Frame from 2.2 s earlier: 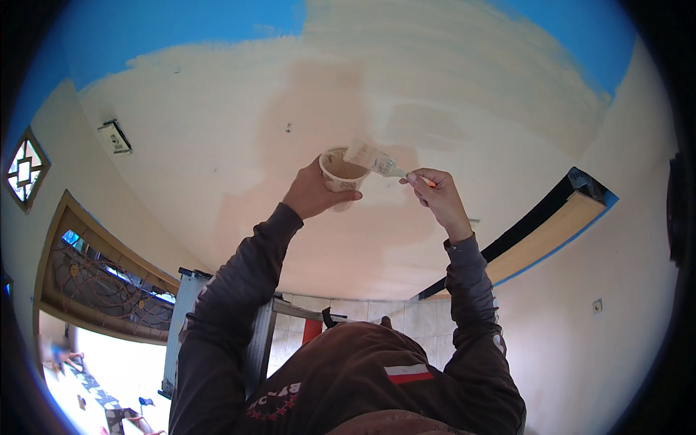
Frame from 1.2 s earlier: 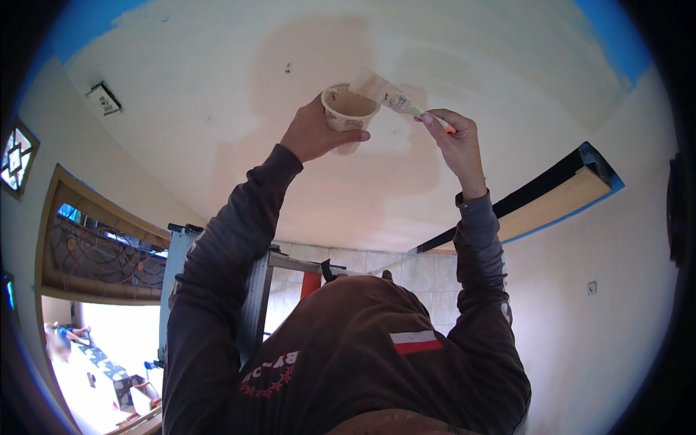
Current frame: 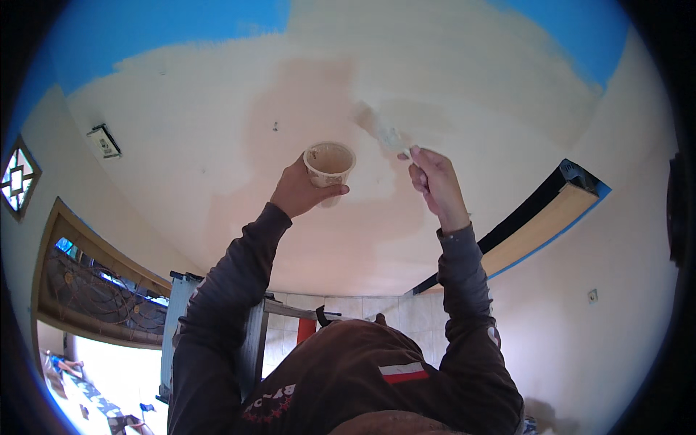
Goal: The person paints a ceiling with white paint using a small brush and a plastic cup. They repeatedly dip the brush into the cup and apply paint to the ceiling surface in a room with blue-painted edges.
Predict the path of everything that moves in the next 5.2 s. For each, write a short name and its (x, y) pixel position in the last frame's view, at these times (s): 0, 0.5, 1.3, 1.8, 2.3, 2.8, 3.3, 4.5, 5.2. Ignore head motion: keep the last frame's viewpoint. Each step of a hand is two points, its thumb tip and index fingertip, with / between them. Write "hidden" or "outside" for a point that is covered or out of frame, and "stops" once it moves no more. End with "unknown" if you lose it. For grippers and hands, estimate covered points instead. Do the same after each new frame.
small paintbrush with orange-tipped handle: (389, 136) outside outside outside outside (495, 9) (563, 56) outside (528, 14)
right hand: (414, 146)/(400, 155) outside outside/(485, 3) outside outside (505, 15)/(512, 22) (571, 65)/(574, 72) outside/(495, 2) (534, 21)/(536, 30)

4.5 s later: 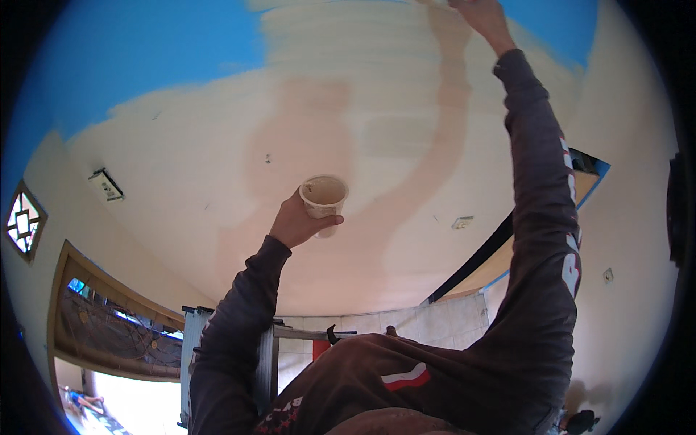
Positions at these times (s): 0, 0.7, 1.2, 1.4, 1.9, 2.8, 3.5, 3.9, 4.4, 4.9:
plastic paint cup: (323, 198) (331, 197) (326, 197) (326, 198) (322, 197) (322, 199) (314, 202) (307, 208) stops
small paintbrush with orange-tipped handle: (444, 2) (494, 9) (253, 6) (257, 9) (451, 10) (529, 46) (511, 34) (582, 77) (596, 87) (582, 81)
left hand: (341, 219)/(321, 189) (345, 220)/(329, 188) (341, 219)/(323, 188) (342, 219)/(324, 189) (340, 220)/(319, 189) (339, 221)/(321, 191) (328, 224)/(316, 196) (321, 230)/(309, 202) (317, 233)/(305, 207) (318, 235)/(307, 208)
right hand: outside/(462, 2) (501, 14)/(506, 23) (258, 4)/(275, 8) (266, 6)/(282, 9) (440, 4)/(453, 13) (532, 40)/(540, 52) (526, 41)/(527, 43) (589, 83)/(590, 87) (597, 90)/(599, 95) (576, 72)/(578, 81)

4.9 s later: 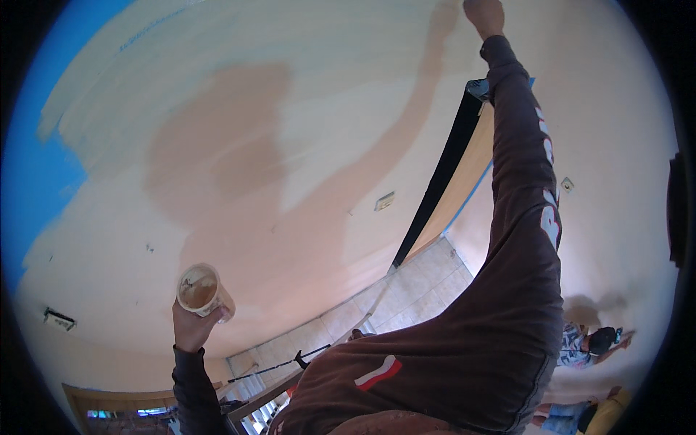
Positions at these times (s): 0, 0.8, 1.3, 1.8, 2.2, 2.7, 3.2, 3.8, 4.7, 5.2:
small paintbrush with orange-tipped handle: (480, 0) outside (324, 111) (437, 33) (497, 7) outside (417, 21) (303, 135) (327, 146) (421, 61)
right hand: outside/(475, 2) (407, 1)/(408, 7) (365, 129)/(329, 136) (457, 56)/(444, 54) (499, 15)/(501, 19) outside outside (357, 139)/(347, 144) (359, 165)/(366, 202) (440, 80)/(423, 90)

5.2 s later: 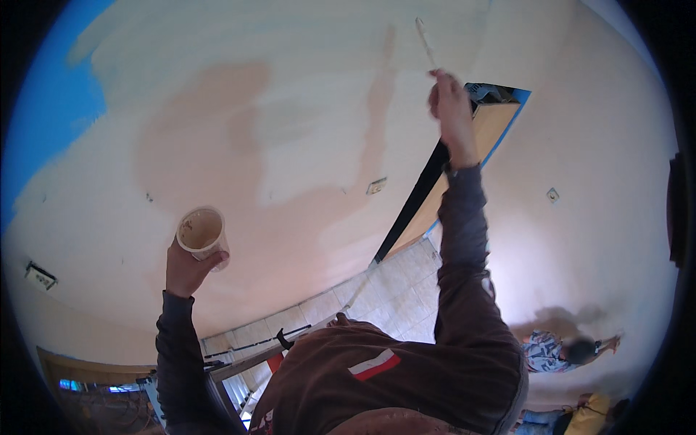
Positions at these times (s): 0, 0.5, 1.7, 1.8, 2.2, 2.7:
small paintbrush with orange-tipped handle: (428, 52) (484, 4) (509, 19) (506, 17) (507, 8) outside
right hand: (443, 69)/(427, 77) (483, 11)/(483, 21) (512, 20)/(512, 25) (510, 18)/(510, 22) (507, 9)/(510, 14) (485, 3)/(487, 4)

